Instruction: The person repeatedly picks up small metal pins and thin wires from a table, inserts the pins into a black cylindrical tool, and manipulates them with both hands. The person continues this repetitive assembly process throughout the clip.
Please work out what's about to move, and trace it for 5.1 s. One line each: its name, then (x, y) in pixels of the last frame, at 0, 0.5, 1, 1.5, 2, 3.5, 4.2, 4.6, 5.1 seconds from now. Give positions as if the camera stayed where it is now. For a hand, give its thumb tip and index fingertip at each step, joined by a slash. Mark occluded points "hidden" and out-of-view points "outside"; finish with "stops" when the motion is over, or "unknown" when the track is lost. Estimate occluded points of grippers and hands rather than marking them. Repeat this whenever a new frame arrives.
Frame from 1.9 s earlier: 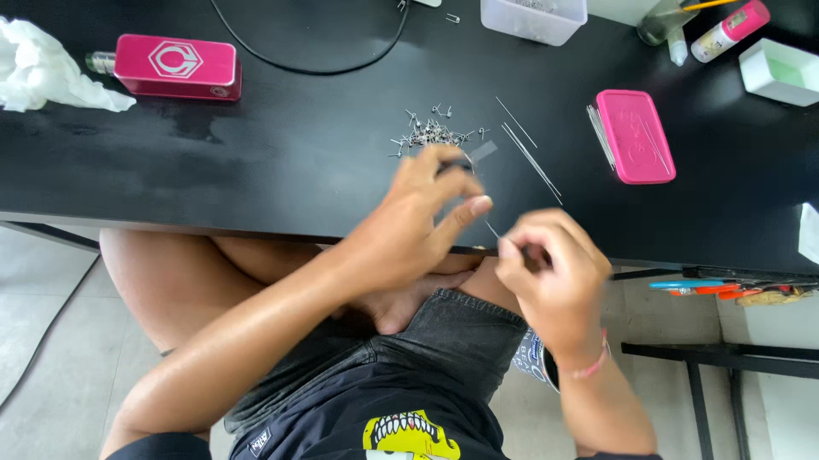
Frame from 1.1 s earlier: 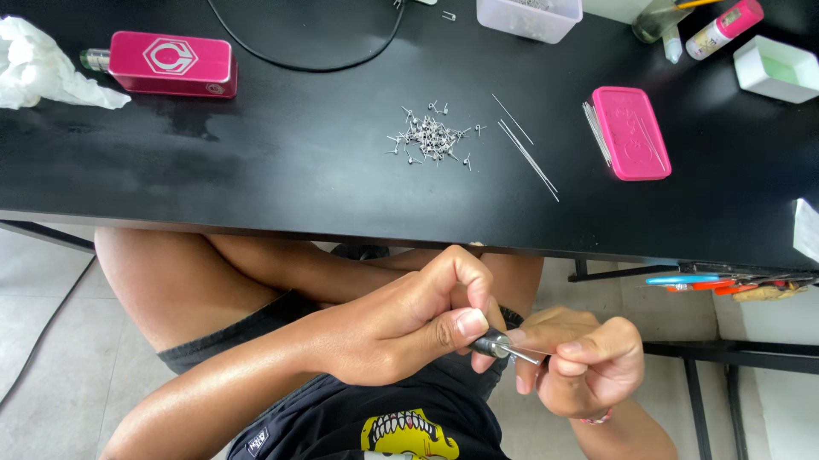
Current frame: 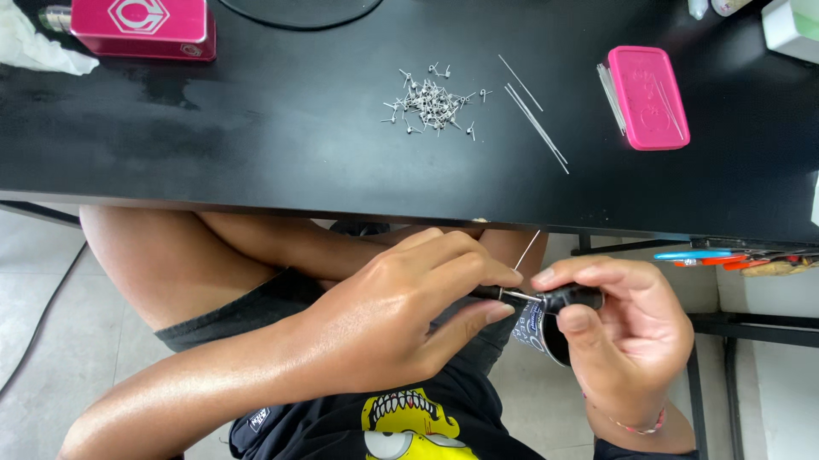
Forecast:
black coiling tool with metal rod: (489, 293) (487, 295) (452, 270) (458, 268) (470, 277) (450, 263) (448, 269) stops
black cylindrical winding cap: (573, 299) (537, 302) (523, 289) (506, 287) (535, 295) (533, 308) (530, 318) (528, 315) (515, 304)
thin metal wire: (527, 249) (513, 245) (502, 280) (492, 311) (484, 338) hidden hidden hidden hidden
left hand: (504, 314)/(520, 282) (501, 308)/(517, 287) (490, 284)/(485, 276) (458, 273)/(465, 276) (474, 258)/(495, 269) (468, 264)/(469, 288) (482, 277)/(474, 304) (475, 277)/(475, 292) (462, 265)/(478, 274)
right hand: (567, 315)/(583, 280) (523, 316)/(554, 297) (517, 243)/(526, 317) (500, 294)/(512, 291) (515, 304)/(536, 286) (508, 301)/(513, 268) (550, 296)/(550, 253) (511, 321)/(514, 272) (507, 311)/(532, 303)

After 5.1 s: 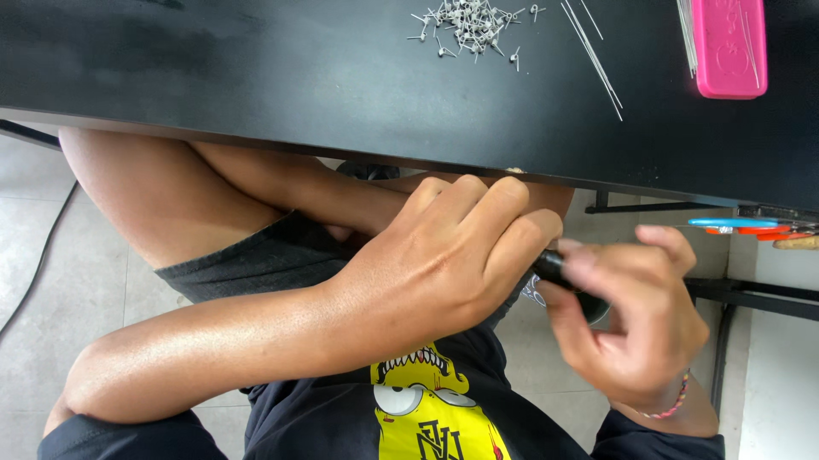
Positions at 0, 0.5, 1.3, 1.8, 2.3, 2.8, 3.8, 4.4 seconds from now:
black coiling tool with metal rod: (488, 228) (488, 227) (486, 222) (502, 235) (495, 247) (504, 221) (527, 150) (549, 311)
black cylindrical winding cap: (554, 267) (576, 287) (569, 284) (573, 261) (652, 218) (636, 80) hidden hidden
thin metal wire: hidden hidden hidden (552, 257) (522, 250) hidden hidden hidden
thin metal wire: hidden hidden hidden hidden hidden (598, 47) (566, 225) (574, 310)
left hand: (509, 222)/(526, 233) (515, 230)/(507, 264) (522, 229)/(512, 264) (560, 257)/(572, 255) (500, 266)/(497, 217) (468, 98)/outside (535, 204)/(535, 212) (536, 283)/(522, 275)
right hand: (543, 275)/(576, 268) (546, 279)/(562, 229) (602, 258)/(589, 200) (608, 227)/(523, 208) (644, 232)/(676, 197) (598, 67)/(627, 55) (601, 248)/(580, 248) (612, 317)/(600, 317)

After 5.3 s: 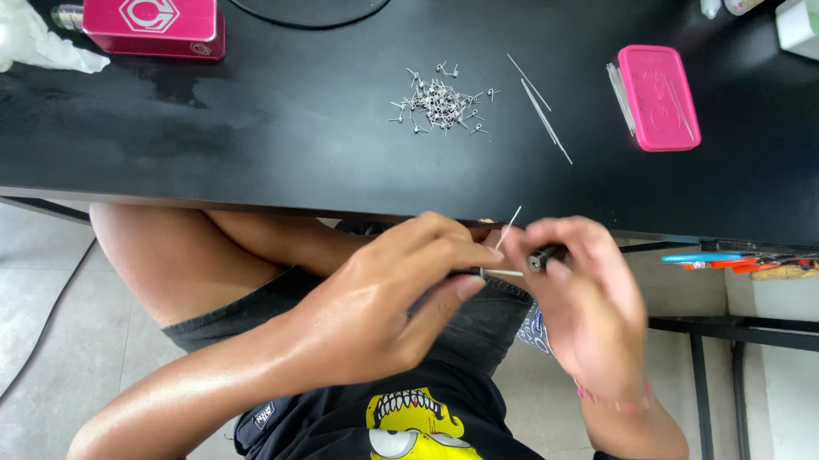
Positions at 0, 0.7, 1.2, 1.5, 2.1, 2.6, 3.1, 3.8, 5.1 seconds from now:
black coiling tool with metal rod: (468, 272) (484, 296) (461, 280) (471, 270) (448, 268) (448, 276) (448, 272) (474, 292) hidden
black cylindrical winding cap: (548, 258) (534, 305) (527, 311) (519, 289) (525, 315) (524, 317) (527, 325) (529, 323) (510, 304)
thin metal wire: (508, 229) (507, 244) (500, 296) (497, 321) hidden hidden hidden hidden hidden
left hand: (470, 279)/(503, 260) (495, 306)/(509, 288) (515, 306)/(485, 293) (467, 253)/(461, 287) (483, 278)/(471, 303) (476, 274)/(475, 298) (503, 291)/(475, 303) (462, 271)/(471, 300) (455, 260)/(467, 278)
right hand: (554, 267)/(545, 238) (510, 323)/(573, 284) (501, 256)/(521, 341) (513, 298)/(526, 300) (547, 287)/(536, 247) (528, 327)/(500, 261) (544, 308)/(544, 257) (545, 340)/(514, 266) (498, 313)/(518, 301)

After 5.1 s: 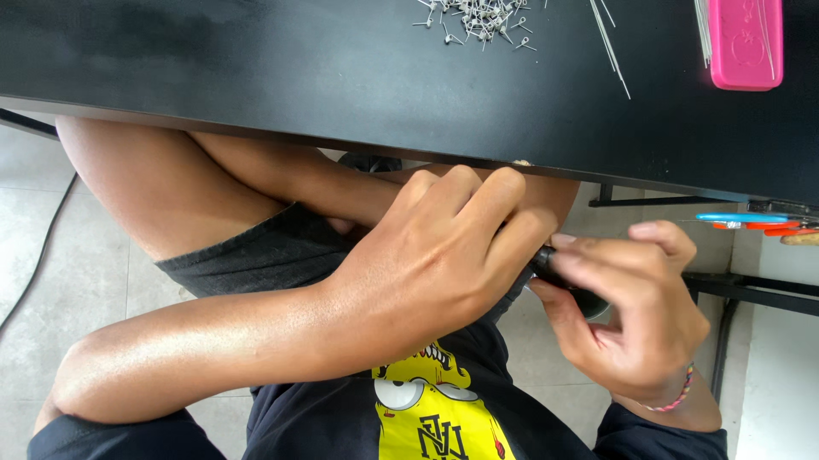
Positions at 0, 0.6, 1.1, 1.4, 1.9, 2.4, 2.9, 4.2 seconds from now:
black coiling tool with metal rod: hidden (522, 253) (538, 249) (498, 182) (475, 21) (487, 58) (553, 73) (559, 343)
black cylindrical winding cap: (552, 264) (582, 276) (594, 264) (669, 148) hidden hidden hidden hidden
thin metal wire: hidden hidden (555, 251) (516, 186) hidden hidden hidden hidden
thin metal wire: hidden hidden hidden hidden (606, 18) (609, 14) (574, 168) (581, 332)
left hand: (500, 210)/(514, 234) (532, 229)/(561, 235) (533, 263)/(575, 213) (506, 221)/(498, 168) (498, 45)/outside (497, 90)/(481, 57) (558, 149)/(568, 134) (547, 327)/(534, 303)
right hand: (536, 273)/(563, 262) (561, 280)/(574, 210) (562, 276)/(610, 213) (634, 131)/(612, 127) (635, 43)/(643, 52) (633, 30)/(634, 48) (587, 182)/(578, 190) (624, 352)/(620, 341)

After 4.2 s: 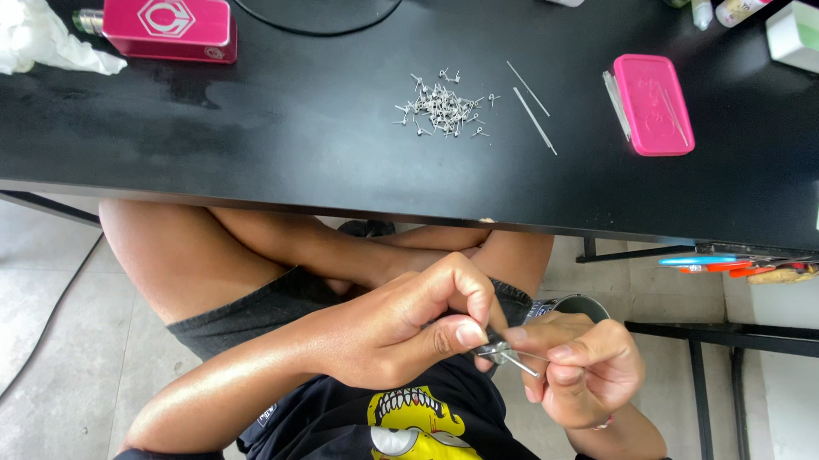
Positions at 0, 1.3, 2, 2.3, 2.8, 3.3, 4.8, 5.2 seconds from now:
black coiling tool with metal rod: (489, 348) (490, 292) (463, 273) (471, 275) (472, 276) (477, 280) hidden (452, 271)
black cylindrical winding cap: hidden (554, 302) (525, 296) (519, 296) (532, 295) (518, 302) (520, 299) (532, 312)
thin metal wire: (527, 354) (511, 246) hidden hidden hidden hidden hidden hidden
left hand: (475, 333)/(474, 322) (492, 300)/(506, 280) (501, 289)/(497, 276) (478, 268)/(482, 263) (477, 264)/(501, 267) (485, 280)/(497, 274) (472, 266)/(487, 266) (471, 269)/(472, 295)
right hand: (562, 368)/(557, 358) (544, 303)/(544, 296) (512, 251)/(527, 327) (522, 310)/(513, 261) (518, 306)/(534, 289) (539, 293)/(533, 272) (517, 305)/(551, 278) (513, 315)/(516, 270)

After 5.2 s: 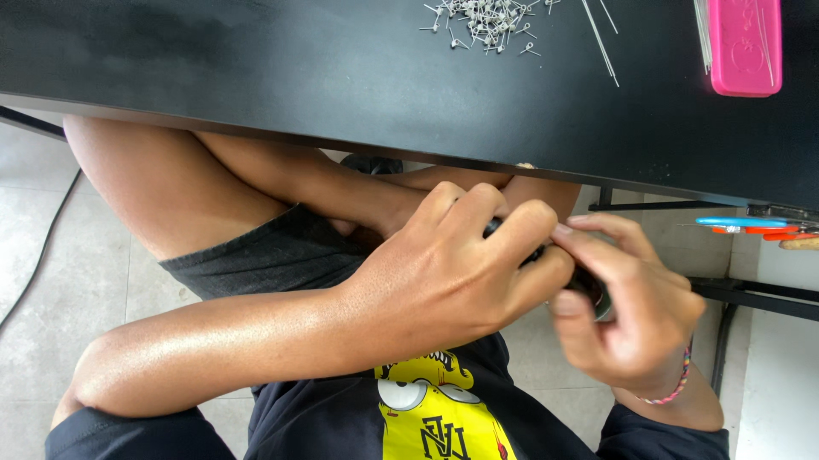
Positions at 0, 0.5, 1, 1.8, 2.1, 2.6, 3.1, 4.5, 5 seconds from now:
black coiling tool with metal rod: (495, 230) (512, 238) (493, 230) (492, 225) (491, 223) (502, 237) (501, 249) (544, 182) (585, 332)
black cylindrical winding cap: (585, 284) (553, 273) (572, 297) (565, 263) (569, 297) (592, 278) (653, 239) hidden hidden
thin metal wire: hidden hidden hidden hidden hidden (579, 269) (533, 255) hidden hidden
thin metal wire: hidden hidden hidden hidden hidden hidden hidden (616, 202) (595, 316)
left hand: (522, 230)/(517, 261) (509, 226)/(503, 251) (530, 236)/(538, 268) (518, 221)/(510, 244) (515, 224)/(533, 254) (585, 309)/(604, 282) (516, 273)/(517, 223) (558, 203)/(543, 187) (576, 308)/(560, 291)
right hand: (562, 286)/(567, 230) (540, 286)/(561, 275) (597, 261)/(564, 224) (549, 272)/(590, 239) (593, 270)/(558, 224) (635, 235)/(534, 208) (649, 248)/(688, 229) (660, 240)/(653, 224) (645, 330)/(634, 323)

